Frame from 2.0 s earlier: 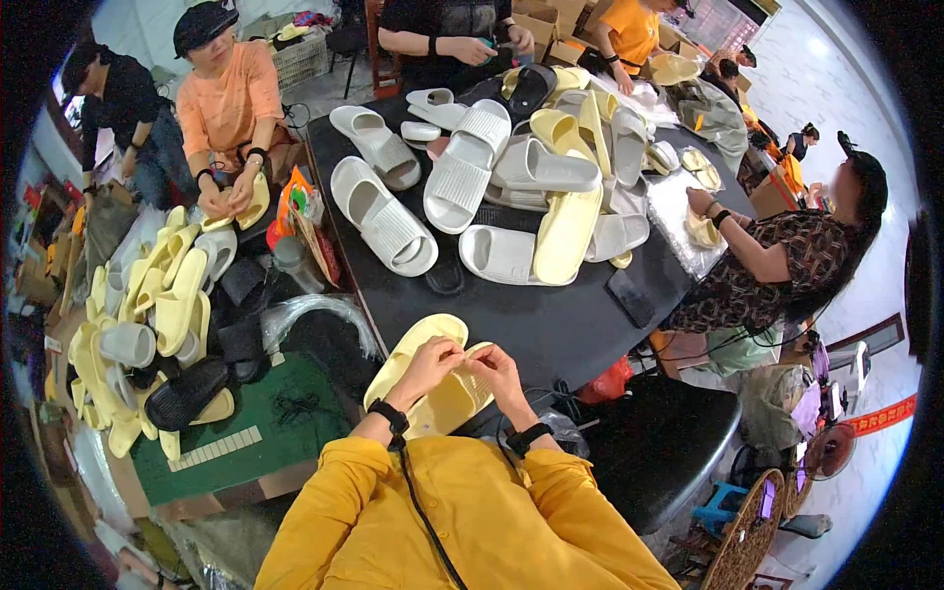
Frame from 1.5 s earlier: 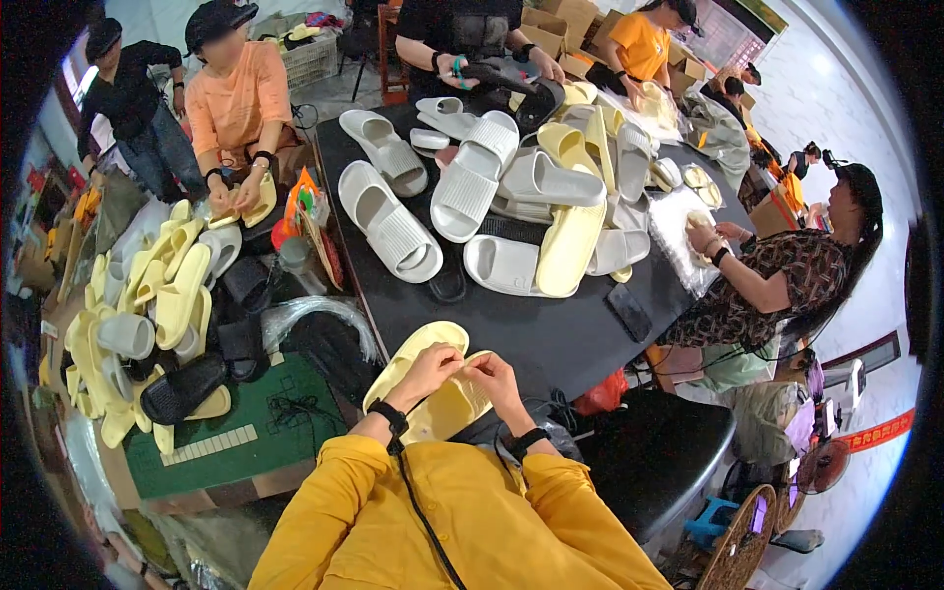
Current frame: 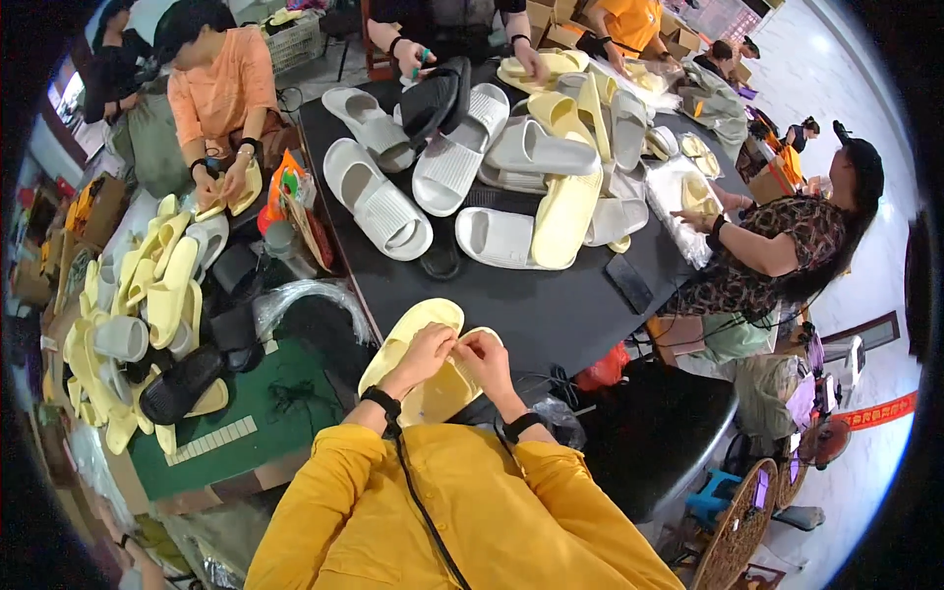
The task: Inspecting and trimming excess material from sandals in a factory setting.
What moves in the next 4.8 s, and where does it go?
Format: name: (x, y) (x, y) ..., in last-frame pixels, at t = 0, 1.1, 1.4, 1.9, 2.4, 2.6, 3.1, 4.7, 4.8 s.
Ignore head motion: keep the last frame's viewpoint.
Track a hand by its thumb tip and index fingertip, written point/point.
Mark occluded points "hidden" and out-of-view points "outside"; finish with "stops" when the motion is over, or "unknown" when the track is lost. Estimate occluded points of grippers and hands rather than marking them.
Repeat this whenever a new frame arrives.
yellow slide sandal: (409, 342) (411, 324) (300, 340) (228, 484) (129, 455) (143, 468) stops
yellow slide sandal: (447, 386) (441, 380) (367, 376) (274, 476) (154, 458) (161, 453) stops
yellow slide sandal: (558, 117) hidden hidden hidden hidden hidden (517, 249) (393, 327) (393, 328)
yellow slide sandal: (565, 217) (565, 217) (565, 217) (572, 213) (578, 218) (588, 234) (547, 250) (474, 340) (474, 340)
left hand: (455, 341)/(452, 342) (430, 365)/(423, 344) (367, 358)/(360, 347) (277, 466)/(272, 463) (160, 466)/(152, 459) (190, 430)/(186, 422) (311, 384)/(317, 382) (397, 348)/(370, 312) (395, 352)/(369, 315)
right hand: (463, 346)/(466, 344) (434, 366)/(440, 360) (547, 280)/(544, 271) (578, 248)/(569, 245) (591, 264)/(594, 251) (592, 288)/(598, 276) (568, 346)/(574, 337) (496, 362)/(512, 322) (495, 362)/(513, 322)

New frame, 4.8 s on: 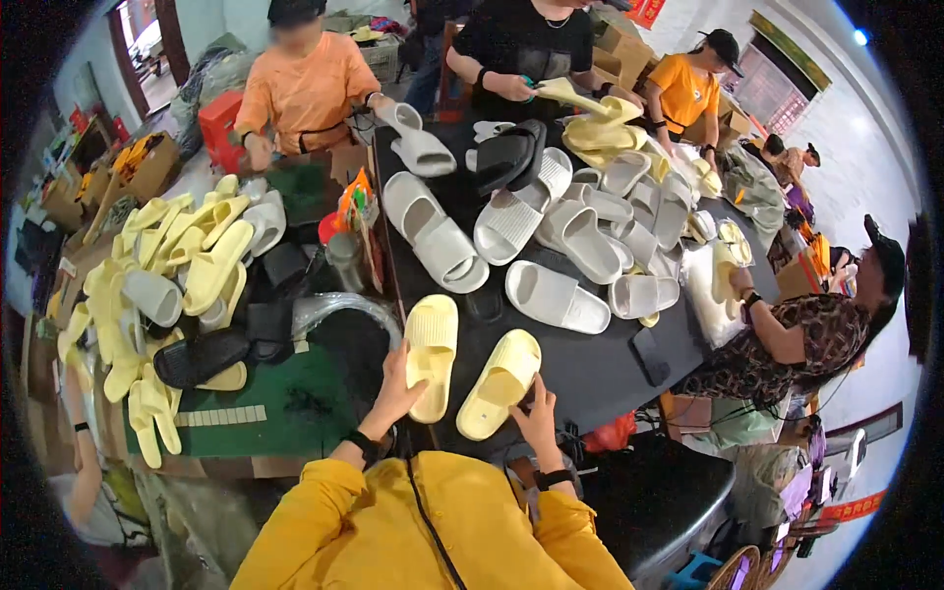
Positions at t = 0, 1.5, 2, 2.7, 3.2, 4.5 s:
yellow slide sandal: (429, 355) (438, 374) stops
left hand: (422, 379)/(406, 339) (411, 393)/(404, 394) (436, 426)/(434, 430) (397, 375)/(405, 371) (373, 372)/(379, 365) (367, 369)/(372, 355)
right hand: (513, 407)/(538, 373) (510, 411)/(519, 376) (460, 433)/(453, 424) (441, 446)/(437, 440) (441, 442)/(436, 438) (477, 442)/(473, 441)

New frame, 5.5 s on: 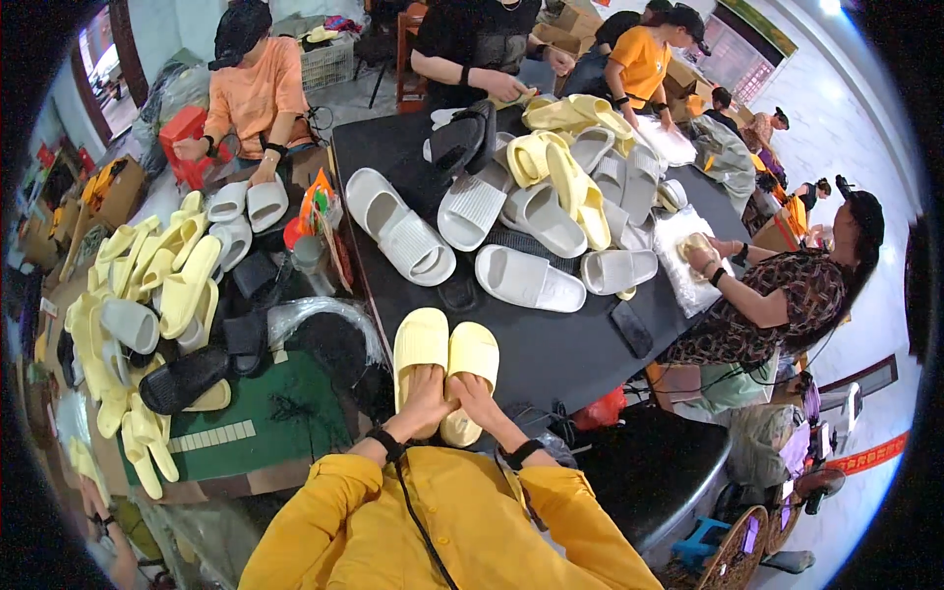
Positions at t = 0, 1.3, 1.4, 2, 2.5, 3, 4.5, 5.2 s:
yellow slide sandal: (469, 375) (459, 387) (457, 388) (455, 387) (452, 395) (448, 396) stops
left hand: (455, 400)/(443, 366) (435, 398)/(436, 372) (438, 396)/(437, 369) (434, 386)/(427, 370) (440, 387)/(428, 370) (435, 386)/(426, 361) (452, 362)/(454, 356) (451, 364)/(453, 359)
right hand: (454, 385)/(454, 375) (419, 374)/(435, 372) (420, 375)/(436, 374) (443, 395)/(442, 381) (454, 329)/(459, 323) (456, 324)/(455, 324) (469, 366)/(468, 360) (469, 367)/(470, 363)

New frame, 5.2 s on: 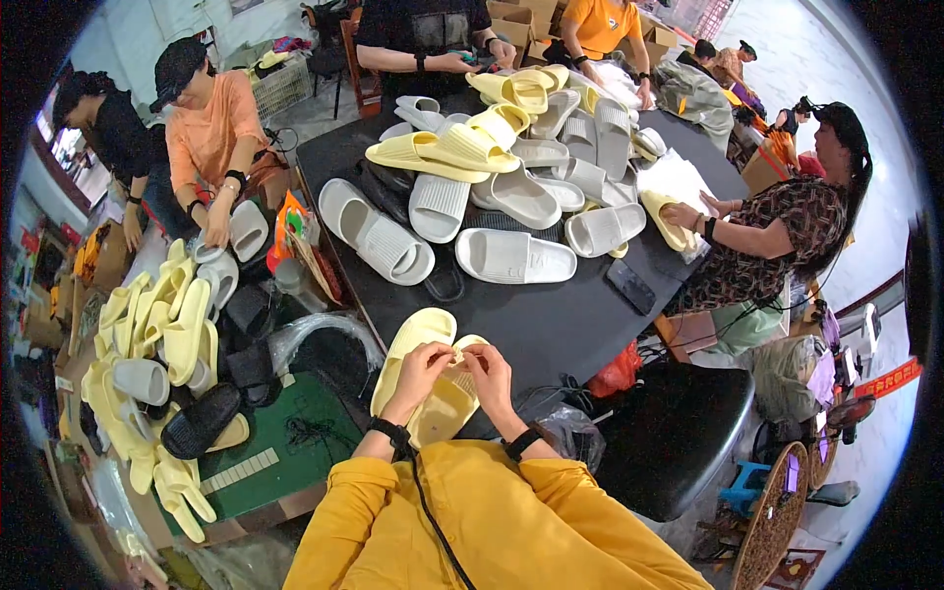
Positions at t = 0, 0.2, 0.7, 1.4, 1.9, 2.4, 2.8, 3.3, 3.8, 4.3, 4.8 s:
yellow slide sandal: (413, 357) (412, 358) (411, 357) (408, 360) (405, 363) (409, 362) (416, 363) (409, 364) (403, 370) (406, 371) (324, 355)
yellow slide sandal: (450, 395) (448, 396) (447, 395) (450, 396) (451, 390) (455, 391) (462, 390) (458, 392) (453, 397) (455, 401) (385, 382)
yellow slide sandal: hidden hidden hidden hidden hidden (587, 162) (587, 162) (489, 257) (521, 289) (534, 347) (535, 340)
yellow slide sandal: hidden hidden hidden hidden hidden (535, 232) (535, 232) (535, 232) (524, 250) (462, 346) (460, 340)
right hand: (467, 355)/(468, 352) (465, 355)/(464, 351) (465, 356)/(465, 354) (460, 359)/(464, 357) (474, 357)/(475, 357) (503, 345)/(502, 347) (499, 339)/(499, 338) (517, 278)/(533, 258) (551, 286)/(547, 277) (553, 337)/(545, 320) (556, 330)/(552, 316)

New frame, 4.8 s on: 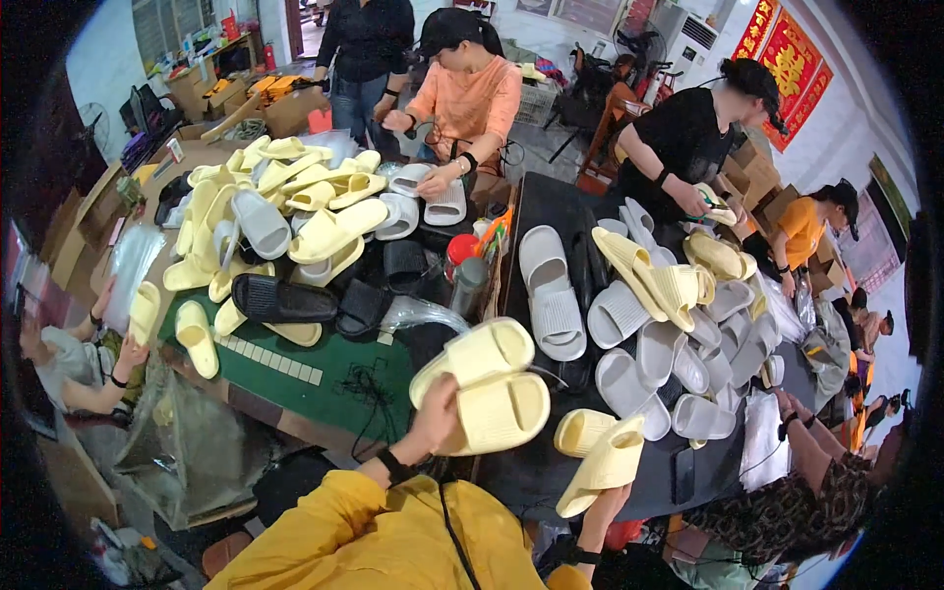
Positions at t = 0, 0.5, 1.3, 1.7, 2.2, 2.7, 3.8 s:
yellow slide sandal: (472, 361) (302, 366) (162, 318) (201, 335) stops
yellow slide sandal: (491, 414) (338, 405) (195, 326) stops
yellow slide sandal: (603, 465) (554, 468) (560, 468) (555, 428) (536, 413) (524, 422) (512, 427)
yellow slide sandal: (587, 432) (595, 436) (599, 449) (587, 439) (569, 450) (552, 453) (543, 457)
left hand: (460, 399)/(465, 384) (314, 393)/(311, 383) (236, 335)/(237, 328) (343, 369)/(351, 363) (497, 441)/(511, 421) (496, 440)/(504, 412) (465, 428)/(465, 428)
right hand: (621, 469)/(624, 456) (582, 463)/(585, 451) (588, 468)/(590, 461) (576, 450)/(592, 434) (581, 460)/(598, 451) (561, 469)/(572, 465) (563, 474)/(572, 461)

